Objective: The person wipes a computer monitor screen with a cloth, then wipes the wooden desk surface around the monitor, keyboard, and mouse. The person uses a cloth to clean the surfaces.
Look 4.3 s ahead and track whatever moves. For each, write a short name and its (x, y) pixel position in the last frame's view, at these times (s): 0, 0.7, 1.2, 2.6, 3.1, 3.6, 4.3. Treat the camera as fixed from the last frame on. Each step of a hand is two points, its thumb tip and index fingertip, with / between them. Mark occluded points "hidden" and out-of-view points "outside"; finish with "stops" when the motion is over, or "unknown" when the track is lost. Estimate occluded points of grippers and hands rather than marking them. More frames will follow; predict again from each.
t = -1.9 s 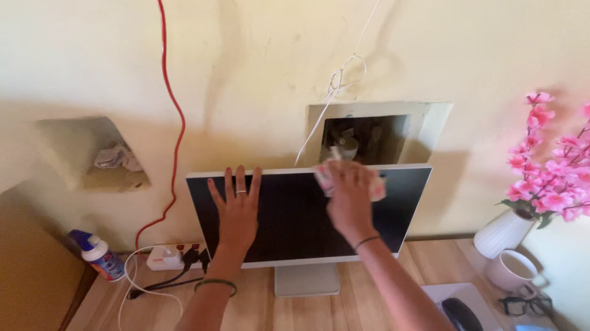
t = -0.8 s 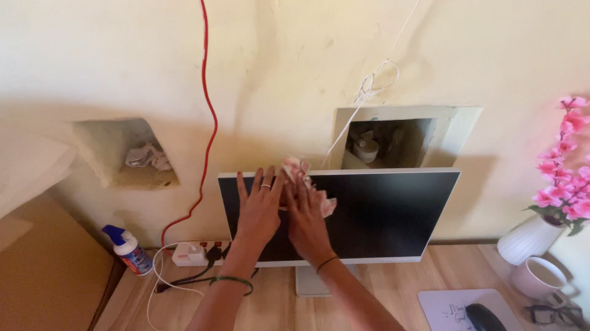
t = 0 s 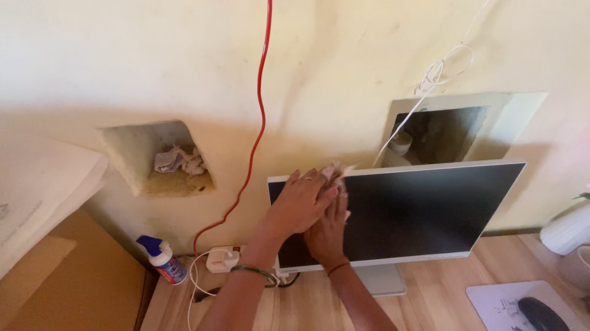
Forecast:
pink and white floral cloth: (334, 187) (325, 214) (384, 238) (406, 195) (345, 192) (498, 180) (494, 164)
right hand: (308, 214)/(317, 191) (307, 234)/(306, 209) (372, 255)/(381, 235) (390, 210)/(403, 185) (344, 217)/(339, 190) (460, 191)/(499, 168) (491, 171)/(496, 153)

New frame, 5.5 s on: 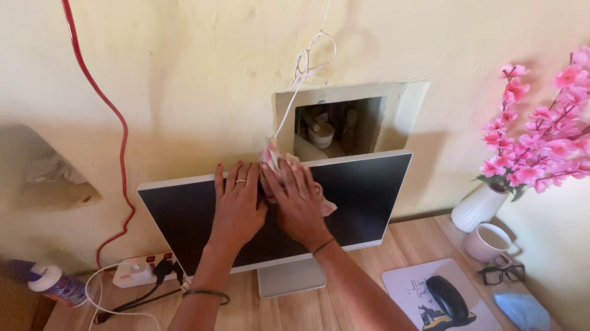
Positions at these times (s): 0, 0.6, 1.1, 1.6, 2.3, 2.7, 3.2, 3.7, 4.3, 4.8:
pink and white floral cloth: (290, 178) (391, 164) (384, 200) (367, 232) (356, 206) (352, 239) (356, 216) (336, 182) (322, 192) (282, 194)
right hand: (282, 198)/(269, 168) (387, 165)/(417, 142) (397, 192)/(412, 180) (387, 212)/(397, 208) (355, 198)/(376, 197) (358, 231)/(375, 231) (337, 215)/(359, 210) (309, 192)/(340, 187) (293, 201)/(307, 189) (244, 217)/(261, 196)

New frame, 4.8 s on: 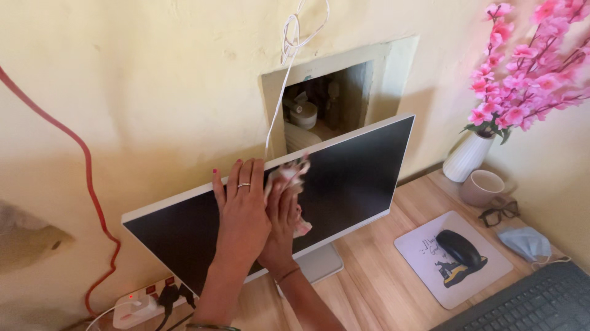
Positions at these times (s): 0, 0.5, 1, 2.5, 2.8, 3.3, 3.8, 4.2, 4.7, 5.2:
pink and white floral cloth: (289, 187) (285, 208) (304, 175) (197, 239) (326, 174) (217, 236) (326, 170) (281, 188) (273, 225) (380, 169)
left hand: (260, 197)/(258, 160) (260, 199)/(258, 159) (273, 185)/(256, 162) (95, 217)/(137, 191) (150, 223)/(154, 202) (164, 218)/(155, 199) (171, 220)/(152, 197) (179, 218)/(150, 194) (278, 198)/(251, 169) (274, 195)/(253, 169)
right hand: (253, 222)/(267, 195) (265, 231)/(270, 205) (286, 210)/(284, 186) (206, 257)/(186, 247) (304, 183)/(334, 157) (210, 258)/(196, 240) (302, 180)/(334, 161) (269, 215)/(274, 186) (223, 240)/(233, 202) (374, 162)/(397, 153)

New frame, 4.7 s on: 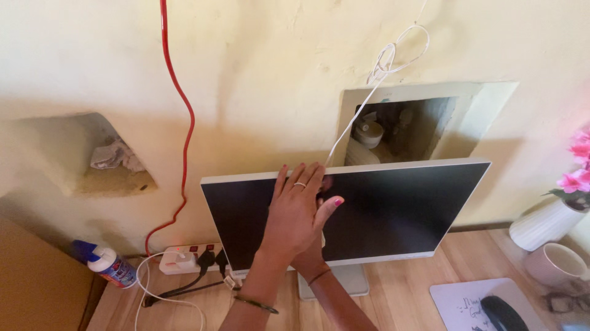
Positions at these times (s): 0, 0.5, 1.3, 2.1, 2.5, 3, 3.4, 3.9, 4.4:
pink and white floral cloth: (321, 225) (442, 204) (410, 255) (448, 199) (335, 236) (317, 239) (337, 187) (252, 249) (253, 258)
left hand: (339, 200)/(321, 168) (335, 196)/(322, 168) (330, 188)/(322, 168) (331, 192)/(321, 169) (331, 197)/(319, 169) (329, 196)/(315, 166) (233, 193)/(233, 173) (224, 191)/(231, 178) (230, 200)/(229, 174)
right hand: (273, 225)/(292, 194) (438, 195)/(465, 194) (441, 237)/(439, 236) (442, 188)/(476, 183) (302, 241)/(294, 223) (284, 221)/(302, 197) (313, 208)/(335, 186) (239, 260)/(215, 254) (227, 277)/(217, 266)

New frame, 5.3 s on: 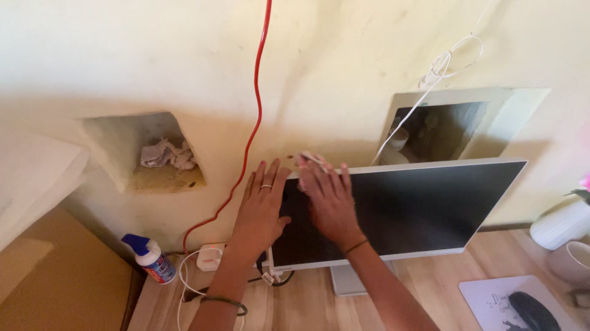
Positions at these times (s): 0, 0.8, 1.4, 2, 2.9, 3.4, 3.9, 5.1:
pink and white floral cloth: (315, 170) (391, 170) (427, 249) (410, 291) (409, 293) (403, 263) (420, 264) (388, 306)
left hand: (287, 219)/(284, 169) (339, 208)/(330, 167) (335, 203)/(328, 164) (351, 288)/(350, 276) (348, 288)/(334, 263) (345, 283)/(329, 262) (337, 281)/(327, 265) (305, 301)/(295, 278)
right hand: (312, 194)/(304, 167) (384, 192)/(380, 162) (447, 245)/(447, 241) (432, 276)/(444, 271) (409, 294)/(408, 281) (391, 257)/(398, 244) (414, 263)/(420, 252) (377, 310)/(389, 297)

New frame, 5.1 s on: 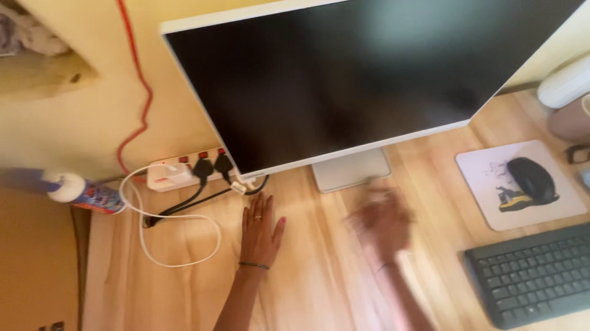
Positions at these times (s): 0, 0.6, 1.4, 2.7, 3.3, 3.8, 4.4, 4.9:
pink and white floral cloth: (376, 210) (316, 183) (299, 238) (338, 286) (332, 280) (326, 278) (339, 275) (347, 228)
left hand: (283, 217)/(268, 195) (268, 222)/(254, 199) (273, 219)/(257, 196) (284, 235)/(259, 217) stops
right hand: (364, 215)/(377, 200) (289, 181)/(296, 168) (284, 243)/(295, 215) (337, 259)/(334, 250) (330, 265)/(325, 249) (327, 269)/(324, 248) (342, 264)/(342, 234) (350, 231)/(360, 207)

